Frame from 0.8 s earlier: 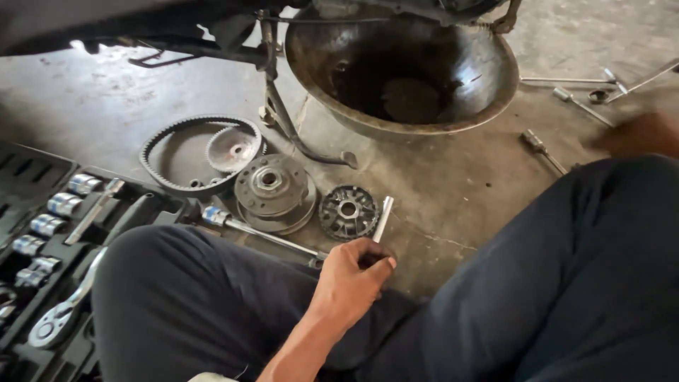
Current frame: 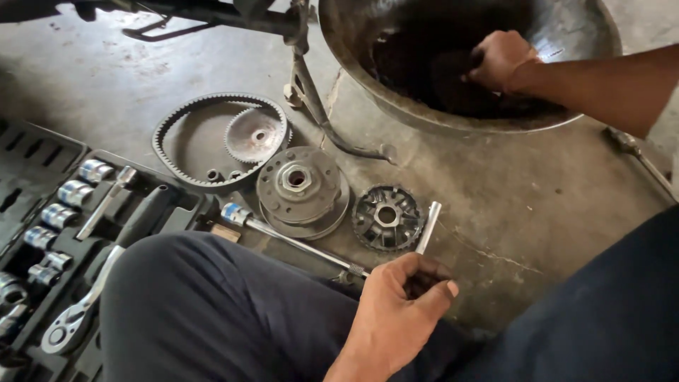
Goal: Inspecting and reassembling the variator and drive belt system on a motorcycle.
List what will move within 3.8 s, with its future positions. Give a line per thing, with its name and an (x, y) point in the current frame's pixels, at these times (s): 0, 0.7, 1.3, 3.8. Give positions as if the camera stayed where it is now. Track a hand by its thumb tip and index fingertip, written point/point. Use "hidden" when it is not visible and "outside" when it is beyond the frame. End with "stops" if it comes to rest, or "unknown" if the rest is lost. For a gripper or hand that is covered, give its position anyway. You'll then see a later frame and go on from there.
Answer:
dark oily rag: (474, 60) (448, 66) (422, 82) hidden
left hand: (453, 287)/(449, 285) (451, 280)/(447, 279) (455, 284)/(449, 283) (453, 307)/(449, 302)
right hand: (465, 82)/(475, 65) (446, 85)/(449, 65) (424, 106)/(427, 92) outside

